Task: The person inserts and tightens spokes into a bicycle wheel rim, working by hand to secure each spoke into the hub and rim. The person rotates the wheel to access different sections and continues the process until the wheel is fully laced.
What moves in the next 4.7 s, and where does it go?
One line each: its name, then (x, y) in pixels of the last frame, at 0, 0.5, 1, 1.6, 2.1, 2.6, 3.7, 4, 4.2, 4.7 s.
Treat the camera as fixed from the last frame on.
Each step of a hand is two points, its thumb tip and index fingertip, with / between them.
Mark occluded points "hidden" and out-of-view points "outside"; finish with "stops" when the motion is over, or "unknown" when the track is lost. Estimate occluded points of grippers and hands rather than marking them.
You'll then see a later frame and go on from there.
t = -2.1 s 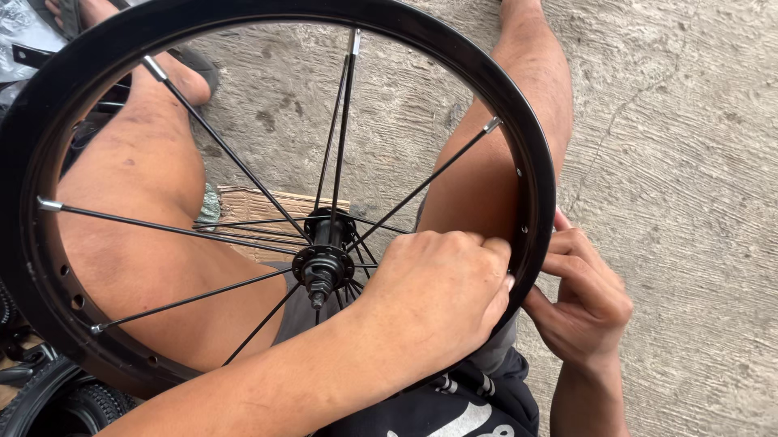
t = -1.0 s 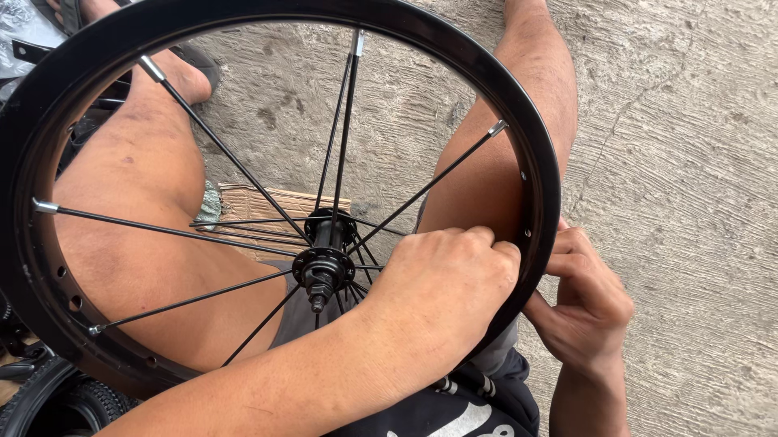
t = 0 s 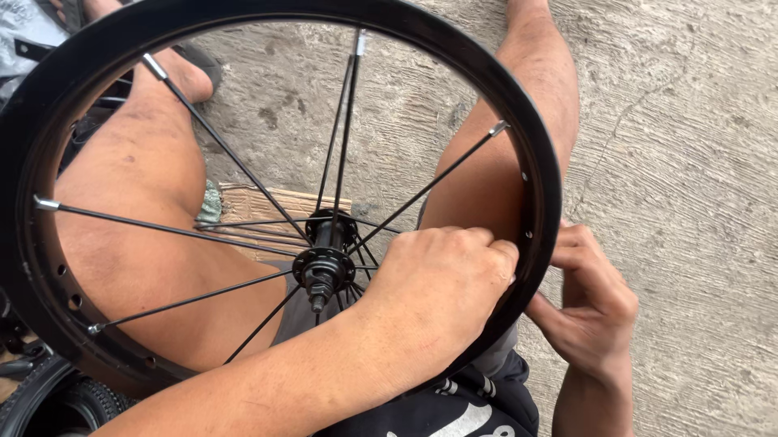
left hand: (498, 283)/(489, 266) (506, 284)/(500, 259) (500, 285)/(498, 263) (493, 291)/(490, 268) (515, 258)/(492, 241) (525, 250)/(502, 241) (518, 239)/(503, 245) (516, 236)/(505, 245) (517, 237)/(505, 245) (528, 247)/(518, 246)
right hand: (509, 285)/(528, 259) (507, 280)/(523, 267) (510, 277)/(526, 264) (511, 273)/(524, 263) (554, 230)/(566, 221) (550, 225)/(566, 225) (548, 232)/(561, 231) (551, 228)/(560, 229) (549, 234)/(560, 230) (553, 241)/(570, 212)

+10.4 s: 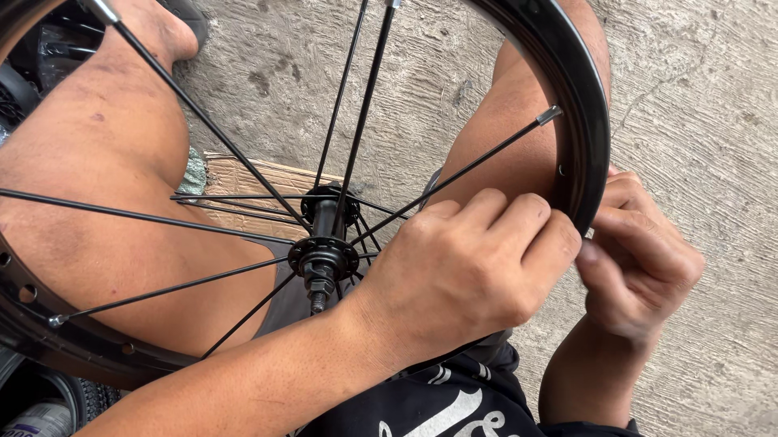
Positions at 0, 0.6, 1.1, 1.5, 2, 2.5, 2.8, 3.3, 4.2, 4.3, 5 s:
black spoked bicycle wheel: (325, 238) (326, 238) (328, 238) (327, 238) (329, 237) (332, 238) (332, 237) (333, 237) (337, 234) (340, 233) (351, 224)
left hand: (552, 230)/(532, 231) (544, 232)/(525, 232) (544, 231)/(526, 236) (543, 231)/(530, 229) (542, 234)/(525, 236) (536, 241)/(524, 237) (547, 231)/(533, 233) (550, 228)/(530, 229) (554, 242)/(535, 223) (573, 262)/(555, 224) (76, 99)/(37, 42)
right hand: (577, 241)/(580, 205) (582, 243)/(585, 205) (582, 245)/(585, 207) (582, 243)/(584, 206) (581, 244)/(586, 207) (586, 246)/(590, 205) (587, 245)/(592, 206) (591, 244)/(594, 208) (578, 252)/(591, 197) (579, 247)/(597, 190) (626, 123)/(615, 80)

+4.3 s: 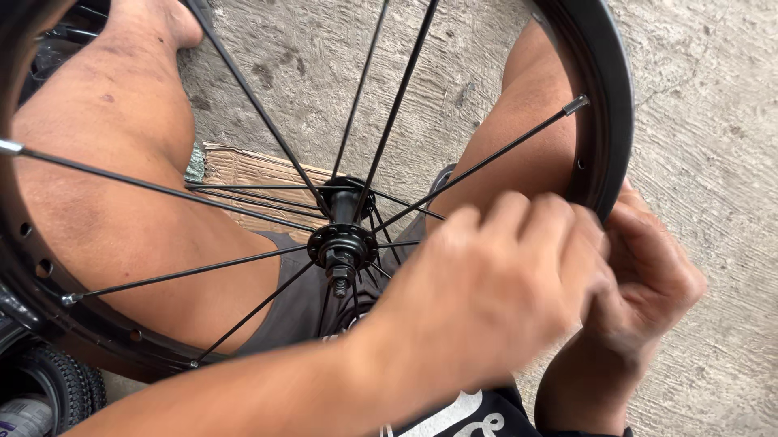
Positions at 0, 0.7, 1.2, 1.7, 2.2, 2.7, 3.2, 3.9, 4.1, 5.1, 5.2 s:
black spoked bicycle wheel: (343, 228) (360, 217) (358, 227) (335, 219) (308, 209) (317, 215) (318, 217) (320, 218) stops
left hand: (577, 262)/(561, 223) (87, 78)/(50, 17) (396, 325)/(372, 266) (464, 290)/(466, 277) (451, 291)/(457, 280) (457, 294)/(457, 291) (458, 292)/(458, 291) (464, 292)/(461, 291) (465, 295)/(465, 291) stops
right hand: (580, 247)/(598, 193) (630, 129)/(621, 86) (603, 124)/(598, 89) (539, 250)/(544, 237) (470, 289)/(481, 279) (484, 288)/(493, 281) (487, 287)/(495, 281) (493, 294)/(505, 275) (492, 292)/(506, 278) (499, 298)/(511, 275) (496, 289)/(506, 280)

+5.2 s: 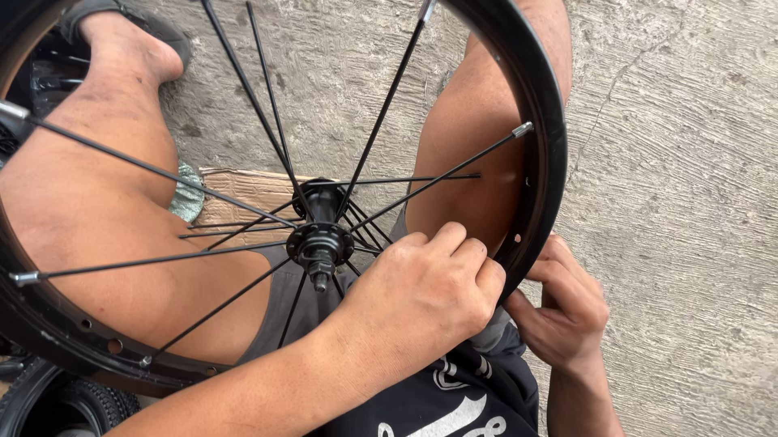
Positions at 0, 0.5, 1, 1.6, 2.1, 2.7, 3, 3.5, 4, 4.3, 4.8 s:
black spoked bicycle wheel: (320, 227) (322, 228) (323, 227) (327, 229) (334, 227) (331, 227) (335, 227) (342, 226) (345, 226) stops
left hand: (467, 282)/(465, 278) (470, 284)/(466, 281) (470, 281)/(464, 280) (473, 281)/(466, 280) (479, 286)/(473, 284) (480, 286)/(471, 284) (483, 283)/(472, 285) (487, 279)/(476, 281) stops
right hand: (500, 275)/(507, 264) (500, 274)/(509, 264) (498, 274)/(509, 261) (504, 274)/(512, 265) (517, 270)/(518, 253) (514, 270)/(521, 255) (510, 269)/(516, 256) (517, 268)/(528, 256) (507, 279)/(526, 260) (508, 269)/(530, 262) (519, 263)/(531, 257)

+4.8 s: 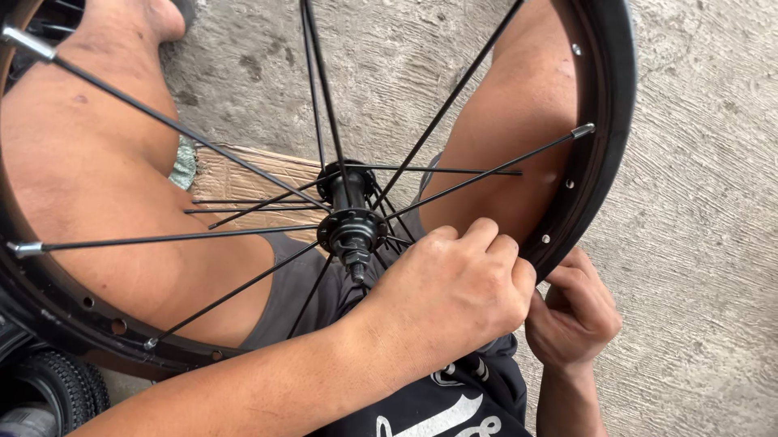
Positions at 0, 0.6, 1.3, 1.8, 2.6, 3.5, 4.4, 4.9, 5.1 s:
black spoked bicycle wheel: (350, 215) (352, 213) (339, 215) (331, 217) (409, 173) (459, 159) (370, 201) (277, 234) (270, 241)
small silver spoke nipple: hidden hidden hidden (573, 251) (689, 163) hidden hidden hidden hidden
left hand: (492, 281)/(484, 282) (491, 279)/(484, 280) (484, 276)/(469, 283) (480, 277)/(474, 270) (519, 252)/(508, 247) (543, 236)/(538, 239) (492, 268)/(485, 264) (474, 383)/(477, 354) (444, 369)/(461, 347)
right hand: (516, 265)/(530, 261) (524, 266)/(539, 264) (540, 242)/(556, 232) (571, 254)/(587, 248) (688, 179)/(669, 181) (646, 168)/(649, 166) (556, 220)/(546, 219) (559, 311)/(542, 304) (516, 336)/(512, 315)

